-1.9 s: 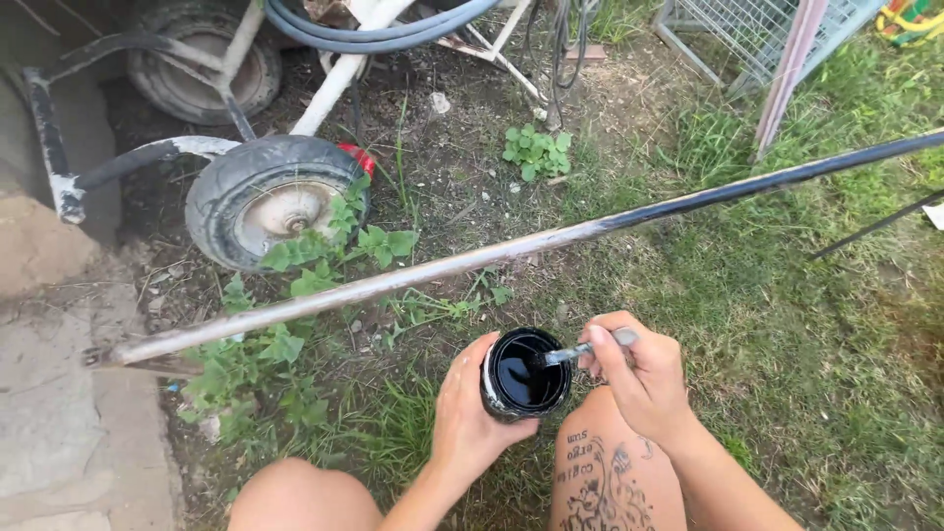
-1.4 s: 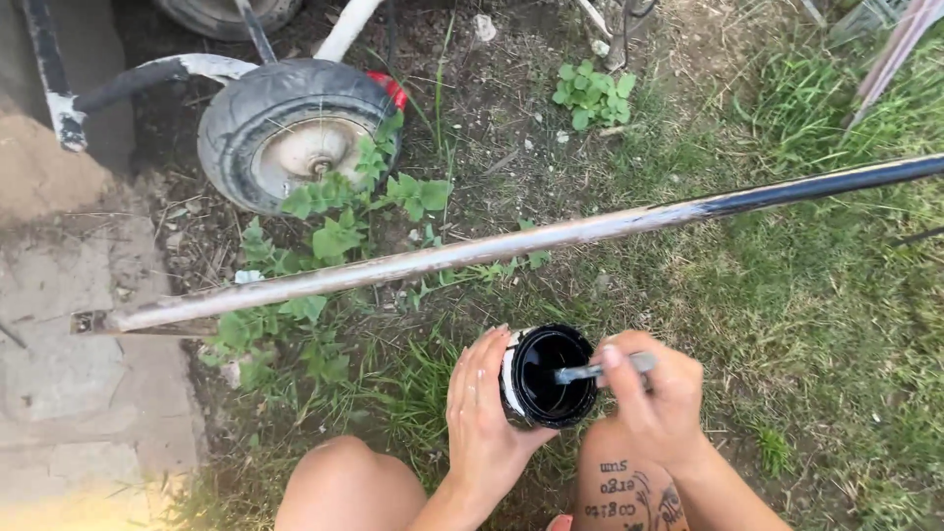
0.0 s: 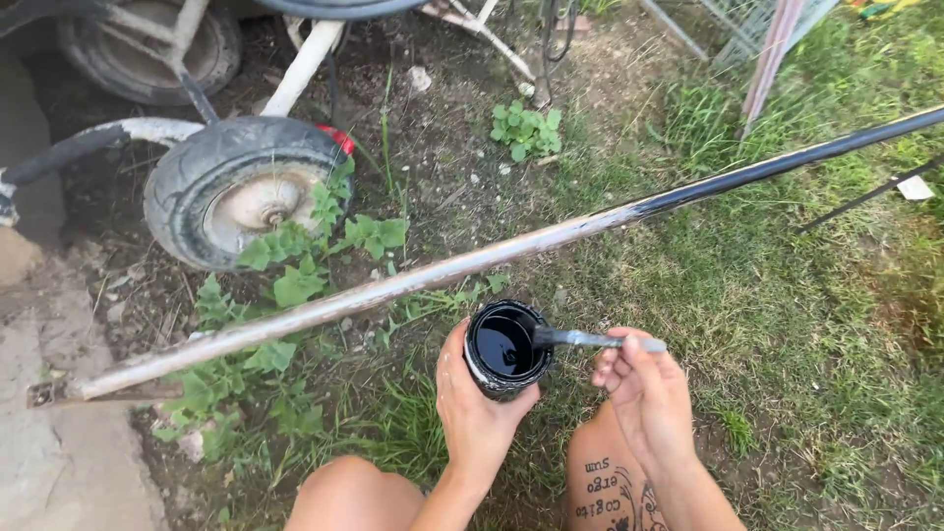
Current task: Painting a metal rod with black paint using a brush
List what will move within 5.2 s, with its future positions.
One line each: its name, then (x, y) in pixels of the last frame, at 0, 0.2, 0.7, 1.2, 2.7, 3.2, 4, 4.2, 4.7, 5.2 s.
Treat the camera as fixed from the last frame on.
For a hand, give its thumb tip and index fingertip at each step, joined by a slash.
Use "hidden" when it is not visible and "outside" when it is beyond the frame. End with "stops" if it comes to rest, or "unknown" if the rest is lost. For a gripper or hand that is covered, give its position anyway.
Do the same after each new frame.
black paint can: (507, 350) (509, 351) (508, 347) (502, 348) (492, 352) (493, 360) (490, 356) (491, 356) (469, 346) (474, 365)
gray-handled paintbrush: (597, 339) (590, 333) (617, 223) (606, 211) (613, 265) (625, 266) (614, 268) (731, 223) (574, 273) (797, 195)
left hand: (533, 384)/(464, 324) (534, 386)/(464, 327) (535, 381)/(465, 323) (530, 385)/(458, 324) (524, 388)/(451, 330) (527, 393)/(449, 335) (525, 384)/(446, 336) (525, 386)/(446, 334) (511, 369)/(427, 330) (516, 390)/(432, 342)
right hand: (623, 342)/(607, 335) (619, 329)/(599, 325) (647, 209)/(629, 213) (633, 189)/(619, 198) (637, 274)/(621, 263) (656, 271)/(641, 263) (633, 269)/(608, 271) (748, 228)/(727, 223) (590, 285)/(576, 272) (827, 196)/(798, 193)

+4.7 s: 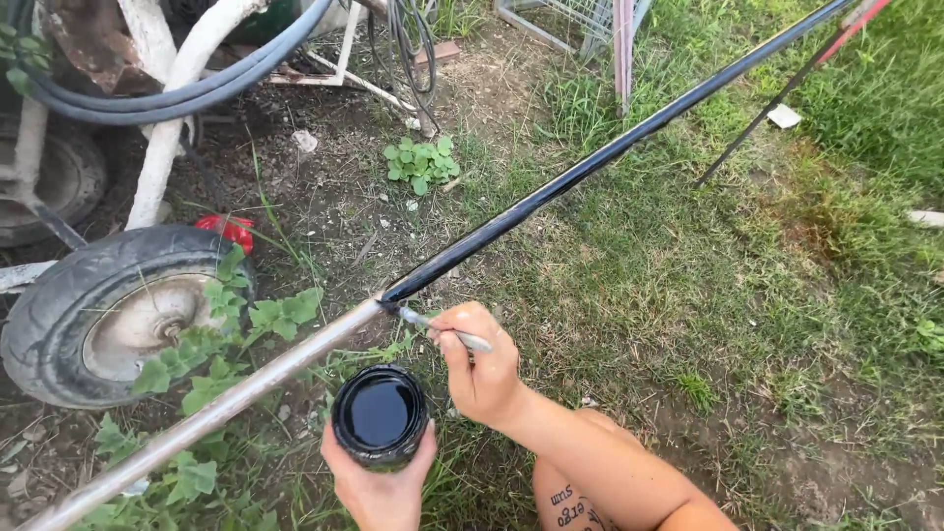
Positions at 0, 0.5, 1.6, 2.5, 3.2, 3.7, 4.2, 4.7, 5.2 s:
black paint can: (379, 417) (387, 438) (420, 398) (435, 392) (427, 389) (450, 399) (445, 397) (405, 398) (374, 399)
gray-handled paintbrush: (435, 326) (631, 183) (428, 333) (406, 250) (312, 306) (468, 373) (487, 348) (480, 364) (459, 364)
left hand: (429, 428)/(331, 416) (438, 448)/(335, 429) (455, 420)/(377, 388) (469, 429)/(394, 383) (462, 422)/(385, 381) (484, 430)/(395, 388) (479, 429)/(387, 389) (439, 435)/(352, 398) (418, 428)/(323, 403)
right hand: (452, 334)/(439, 322) (654, 179)/(631, 181) (448, 332)/(434, 332) (414, 220)/(408, 239) (315, 270)/(318, 286) (468, 364)/(469, 359) (498, 327)/(491, 335) (506, 353)/(485, 353) (483, 356)/(457, 351)

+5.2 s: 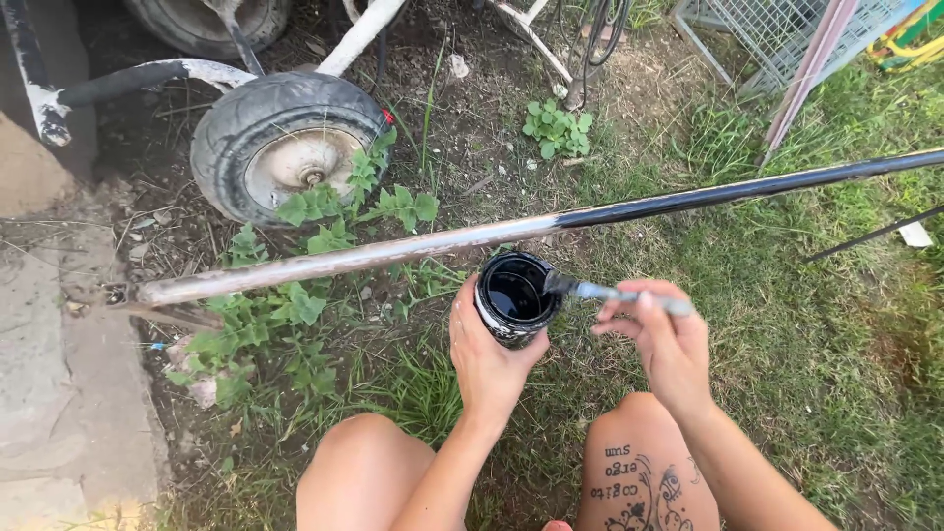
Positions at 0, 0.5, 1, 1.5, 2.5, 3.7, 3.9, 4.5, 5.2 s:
black paint can: (516, 296) (523, 300) (565, 323) (574, 329) (584, 334) (594, 328) (592, 327) (598, 328) (582, 323)
gray-handled paintbrush: (617, 295) (558, 195) (546, 190) (650, 169) (606, 183) (423, 188) (491, 180) (406, 201) (500, 180)
left hand: (541, 339)/(475, 280) (547, 336)/(481, 279) (577, 367)/(527, 300) (589, 367)/(532, 303) (595, 378)/(544, 309) (606, 370)/(551, 303) (605, 368)/(548, 301) (612, 370)/(554, 303) (602, 368)/(538, 301)
right hand: (645, 297)/(619, 284) (582, 178)/(555, 189) (567, 167)/(549, 180) (650, 149)/(638, 171) (605, 172)/(600, 186) (427, 169)/(416, 189) (496, 158)/(485, 175) (397, 186)/(404, 205) (497, 161)/(502, 191)

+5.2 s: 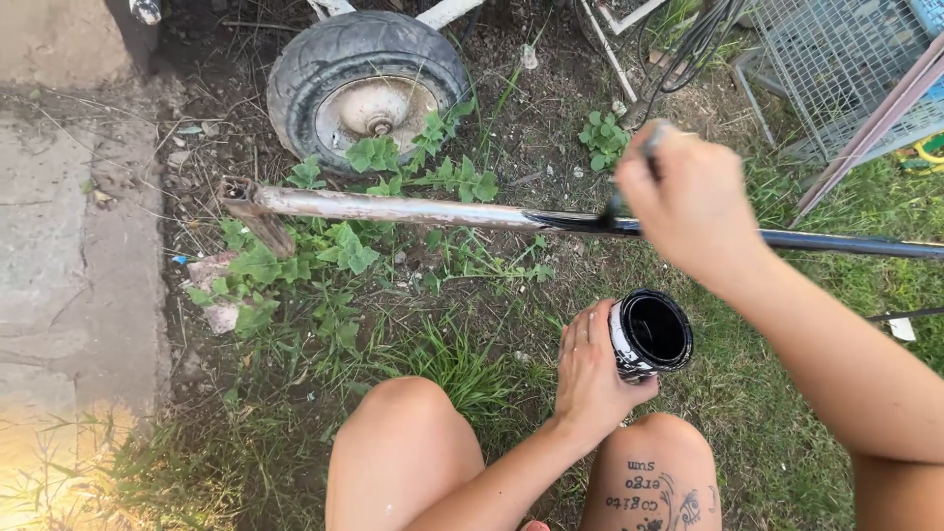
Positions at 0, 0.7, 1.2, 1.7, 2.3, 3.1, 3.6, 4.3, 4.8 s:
black paint can: (649, 333) (649, 329) (660, 349) (667, 353) (626, 313) (602, 291) (699, 352) stops
gray-handled paintbrush: (634, 173) (789, 238) (737, 343) (705, 349) (729, 317) (733, 271) (442, 151) (421, 141) (348, 168)
left hand: (658, 381)/(609, 302) (658, 377)/(608, 298) (660, 396)/(623, 306) (662, 396)/(632, 314) (634, 354)/(584, 281) (622, 332)/(560, 270) (696, 401)/(664, 322) (700, 409)/(664, 316) (697, 406)/(658, 315)
right hand: (638, 153)/(632, 184) (875, 240)/(848, 247) (747, 328)/(733, 333) (712, 340)/(701, 342) (761, 330)/(740, 315) (764, 271)/(741, 266) (453, 140)/(443, 142) (406, 133)/(405, 135) (351, 168)/(347, 158)

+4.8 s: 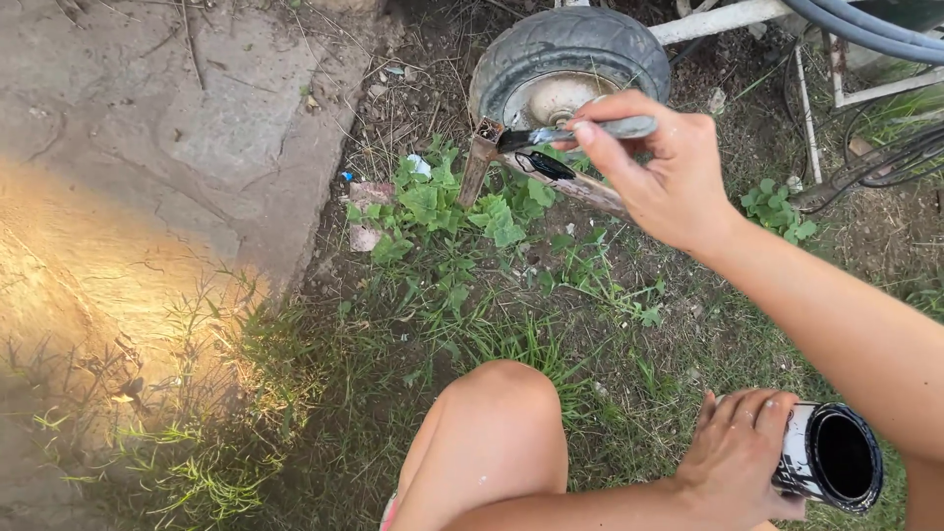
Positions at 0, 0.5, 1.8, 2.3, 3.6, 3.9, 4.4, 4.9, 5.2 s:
black paint can: (828, 456) (834, 470) (834, 480) (833, 481) (821, 487) (821, 486) (821, 485) (829, 506) (822, 491)
gray-handled paintbrush: (575, 133) (608, 133) (671, 169) (623, 160) (783, 242) (724, 212) (720, 211) (698, 187) (790, 242)
left hand: (804, 513)/(790, 401) (806, 525)/(798, 411) outside/(800, 424) outside/(798, 425) outside/(790, 433) outside/(791, 433) outside/(789, 431) outside/(798, 449) outside/(790, 437)
right hand: (581, 133)/(577, 123) (597, 119)/(592, 126) (651, 148)/(669, 160) (610, 148)/(615, 156) (778, 223)/(784, 234) (693, 212)/(723, 225) (692, 202)/(720, 217) (688, 181)/(683, 188) (782, 226)/(788, 243)

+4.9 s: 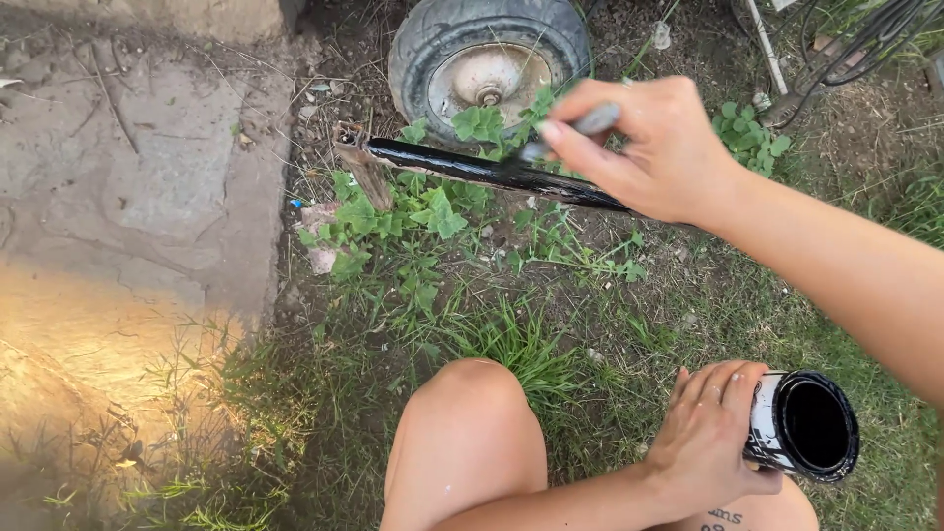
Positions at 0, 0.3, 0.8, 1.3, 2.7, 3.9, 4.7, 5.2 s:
black paint can: (801, 423) (792, 410) (795, 413) (785, 403) (804, 403) (803, 409) (816, 431) (803, 425)
gray-handled paintbrush: (561, 137) (681, 168) (539, 137) (739, 175) (388, 119) (509, 151) (719, 198) (832, 222)
left hand: (776, 482)/(763, 373) (773, 471)/(753, 362) (769, 467)/(754, 363) (762, 462)/(745, 356) (779, 467)/(763, 352) (782, 471)/(764, 359) (789, 485)/(776, 377) (784, 482)/(769, 374)
right hand: (547, 134)/(550, 141) (668, 154)/(682, 169) (519, 129)/(539, 136) (722, 154)/(738, 170) (377, 115)/(391, 113) (494, 149)/(507, 149) (720, 179)/(728, 190) (836, 202)/(845, 219)

